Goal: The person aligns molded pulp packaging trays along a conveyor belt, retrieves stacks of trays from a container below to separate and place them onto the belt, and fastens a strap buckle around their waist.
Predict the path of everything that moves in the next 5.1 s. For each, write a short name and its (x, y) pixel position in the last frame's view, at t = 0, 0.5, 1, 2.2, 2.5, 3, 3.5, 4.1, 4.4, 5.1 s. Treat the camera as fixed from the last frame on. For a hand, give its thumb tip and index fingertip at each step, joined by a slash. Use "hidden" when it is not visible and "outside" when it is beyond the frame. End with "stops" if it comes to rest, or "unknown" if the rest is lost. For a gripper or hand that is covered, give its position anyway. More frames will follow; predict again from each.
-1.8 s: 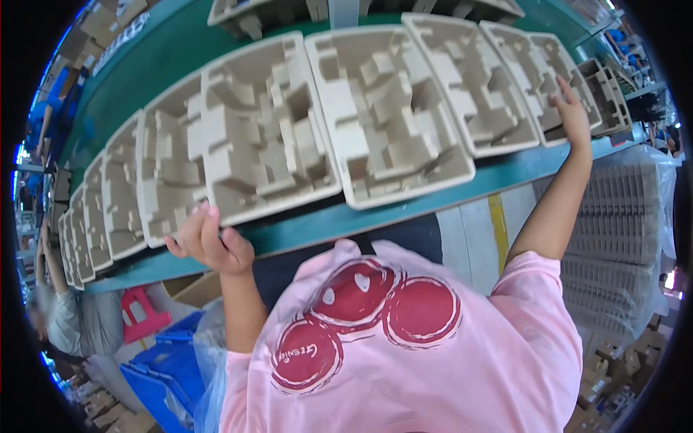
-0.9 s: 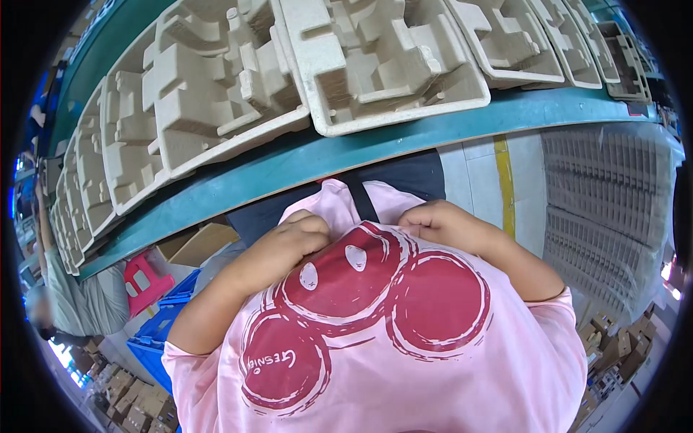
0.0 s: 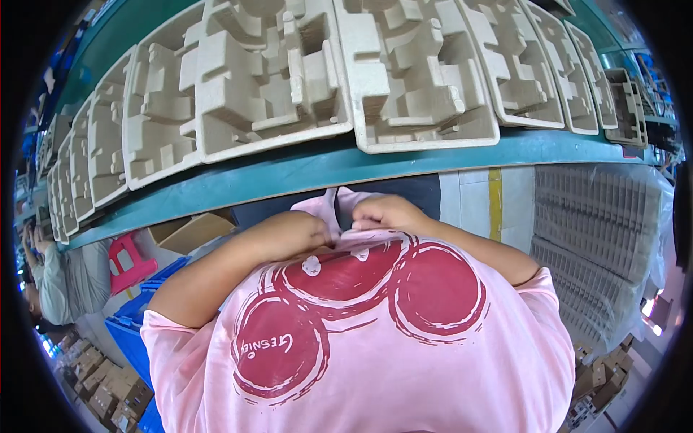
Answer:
left hand: (318, 249)/(320, 248) (323, 248)/(331, 252) (320, 245)/(331, 232) (285, 272)/(290, 261) (263, 267)/(264, 258) (234, 257)/(242, 261) (235, 246)/(237, 260) (266, 262)/(272, 250) (252, 277)/(268, 254) (276, 271)/(271, 265)
right hand: (363, 231)/(364, 231) (360, 209)/(363, 212) (372, 227)/(372, 221) (343, 193)/(339, 190) (343, 196)/(340, 196) (343, 187)/(342, 182) (344, 189)/(346, 185) (325, 217)/(321, 199) (334, 210)/(331, 196) (355, 196)/(349, 194)

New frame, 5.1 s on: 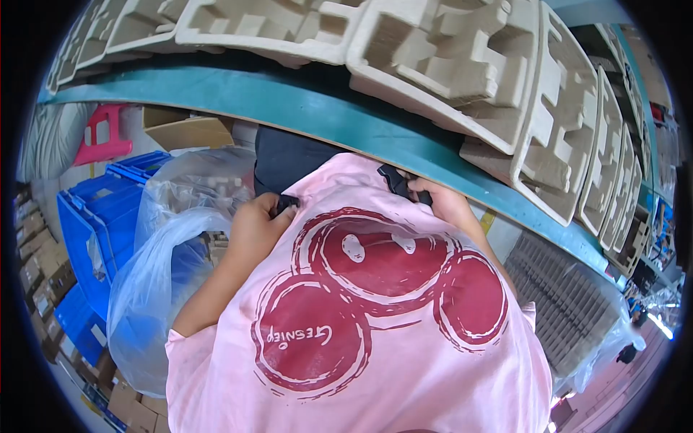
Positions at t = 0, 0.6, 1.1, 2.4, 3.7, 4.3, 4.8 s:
left hand: (284, 223)/(281, 213) (289, 210)/(290, 188) (307, 198)/(312, 181) (312, 205)/(317, 189) (216, 144)/(227, 101) (291, 193)/(298, 180) (324, 210)/(333, 197)
right hand: (407, 188)/(399, 181) (389, 189)/(383, 166) (371, 188)/(370, 178) (360, 202)/(357, 193) (456, 258)/(432, 220) (617, 257)/(627, 239) (627, 216)/(638, 206)

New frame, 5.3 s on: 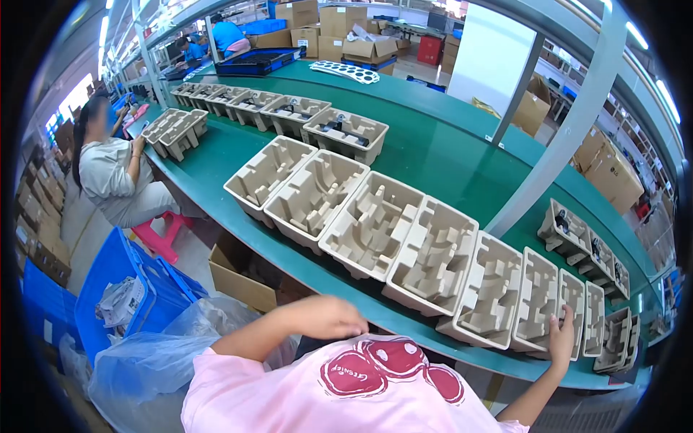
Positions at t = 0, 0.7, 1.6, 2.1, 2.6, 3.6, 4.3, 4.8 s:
beige molded pulp tray: (269, 173) (310, 178) (376, 201) (394, 215) (430, 235) (515, 286) (550, 297) hidden
beige molded pulp tray: (317, 196) (349, 196) (401, 220) (387, 218) (383, 219) (382, 231) (377, 224) (377, 224)
beige molded pulp tray: (374, 227) (403, 225) (426, 244) (429, 246) (436, 253) (469, 274) (483, 273) (483, 273)
beige molded pulp tray: (433, 255) (450, 254) (459, 266) (459, 268) (459, 270) (472, 276) (478, 273) (478, 273)
left hand: (351, 335)/(355, 332) (364, 267)/(355, 249) (476, 337)/(464, 297) (474, 333)/(464, 296) (474, 336)/(466, 302) (478, 338)/(475, 317) (529, 355)/(533, 342) (534, 357)/(545, 345)
right hand: (554, 322)/(563, 307) (546, 341)/(559, 312) (555, 349)/(557, 326) (551, 351)/(552, 332) (552, 348)/(551, 330) (551, 350)/(554, 335) (551, 361)/(556, 346) (612, 344)/(618, 337)

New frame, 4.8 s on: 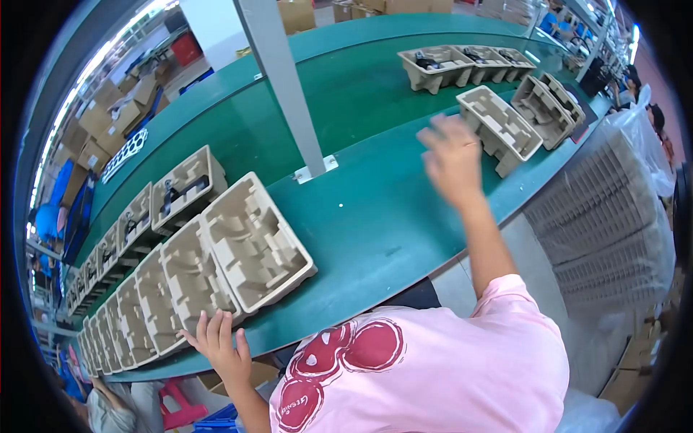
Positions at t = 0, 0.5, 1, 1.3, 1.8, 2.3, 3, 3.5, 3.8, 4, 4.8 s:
beige molded pulp tray: (500, 126) (423, 181) (374, 222) (373, 221) (358, 222) (323, 218) (316, 220) stops
beige molded pulp tray: (540, 110) (540, 110) (540, 110) (533, 114) (464, 175) (422, 201) (413, 221) (417, 211) (417, 214) (413, 219) (463, 233)
beige molded pulp tray: (554, 106) (554, 106) (554, 106) (552, 107) (506, 177) (465, 206) (475, 230) (491, 223) (487, 223) (484, 226) (542, 262)
left hand: (237, 331)/(231, 314) (334, 317)/(343, 307) (398, 290)/(394, 263) (400, 287)/(392, 255) (393, 285)/(394, 271) (341, 286)/(337, 267) (425, 294)/(426, 285) (427, 279)/(421, 275) (417, 287)/(411, 284) (428, 284)/(424, 278) (405, 277)/(420, 253)
right hand: (434, 157)/(431, 141) (439, 227)/(439, 199) (564, 127)/(570, 114) (550, 130)/(554, 118) (488, 204)/(485, 190) (477, 213)/(475, 199) (485, 234)/(488, 236) (494, 211)/(494, 217) (493, 225)/(492, 230) (495, 217)/(494, 224) (570, 224)/(547, 190)

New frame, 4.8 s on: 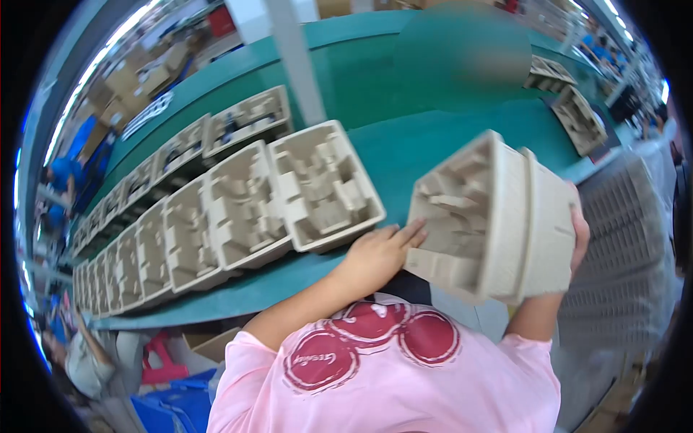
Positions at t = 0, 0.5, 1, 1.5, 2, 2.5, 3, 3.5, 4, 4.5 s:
beige molded pulp tray: (114, 276) (114, 276) (114, 276) (114, 276) (114, 276) (114, 276) (114, 276) (114, 276) (114, 276) (124, 260)
beige molded pulp tray: (129, 267) (129, 267) (129, 267) (129, 267) (129, 267) (129, 267) (129, 267) (129, 267) (129, 267) (149, 249)
beige molded pulp tray: (153, 252) (153, 252) (153, 252) (153, 252) (153, 252) (153, 252) (153, 252) (153, 252) (153, 252) (186, 234)
beige molded pulp tray: (191, 235) (191, 235) (191, 235) (191, 235) (191, 235) (191, 235) (191, 235) (191, 235) (191, 235) (240, 208)
beige molded pulp tray: (468, 216) (435, 212) (415, 200) (427, 198) (439, 200) (434, 190) (435, 163) (412, 160) (398, 165) (399, 164)
beige molded pulp tray: (544, 225) (491, 234) (464, 200) (477, 207) (488, 212) (520, 180) (511, 160) (470, 145) (454, 135) (454, 133)
left hand: (404, 252)/(422, 230) (406, 256)/(413, 236) (401, 266)/(401, 262) (411, 262)/(408, 258) (419, 263)/(417, 258) (426, 246)/(435, 234) (442, 217)/(447, 201) (423, 228)/(430, 206) (352, 233)/(356, 213) (359, 233)/(363, 213)
right hand: (576, 217)/(556, 183) (529, 245)/(538, 225) (458, 271)/(476, 235) (467, 272)/(489, 236) (486, 276)/(505, 243) (553, 236)/(553, 214) (537, 200)/(544, 186) (467, 203)/(473, 195) (443, 205)/(449, 191) (447, 202)/(448, 190)

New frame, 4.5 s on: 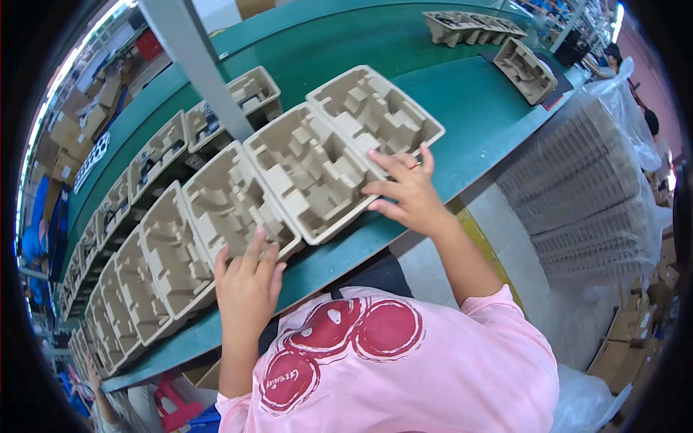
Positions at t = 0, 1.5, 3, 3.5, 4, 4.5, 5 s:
beige molded pulp tray: (117, 311) hidden (109, 332) stops
stack of nested pulp trays: (524, 71) (529, 63) (481, 133) (484, 133) (474, 122) (510, 202) (510, 204)
left hand: (275, 266)/(272, 247) (367, 259)/(385, 234) unknown
right hand: (370, 208)/(371, 192) (536, 77)/(536, 78) (507, 170)/(516, 147) (516, 154)/(514, 149) (521, 136)/(510, 136) (524, 222)/(516, 224) (531, 227)/(526, 234)

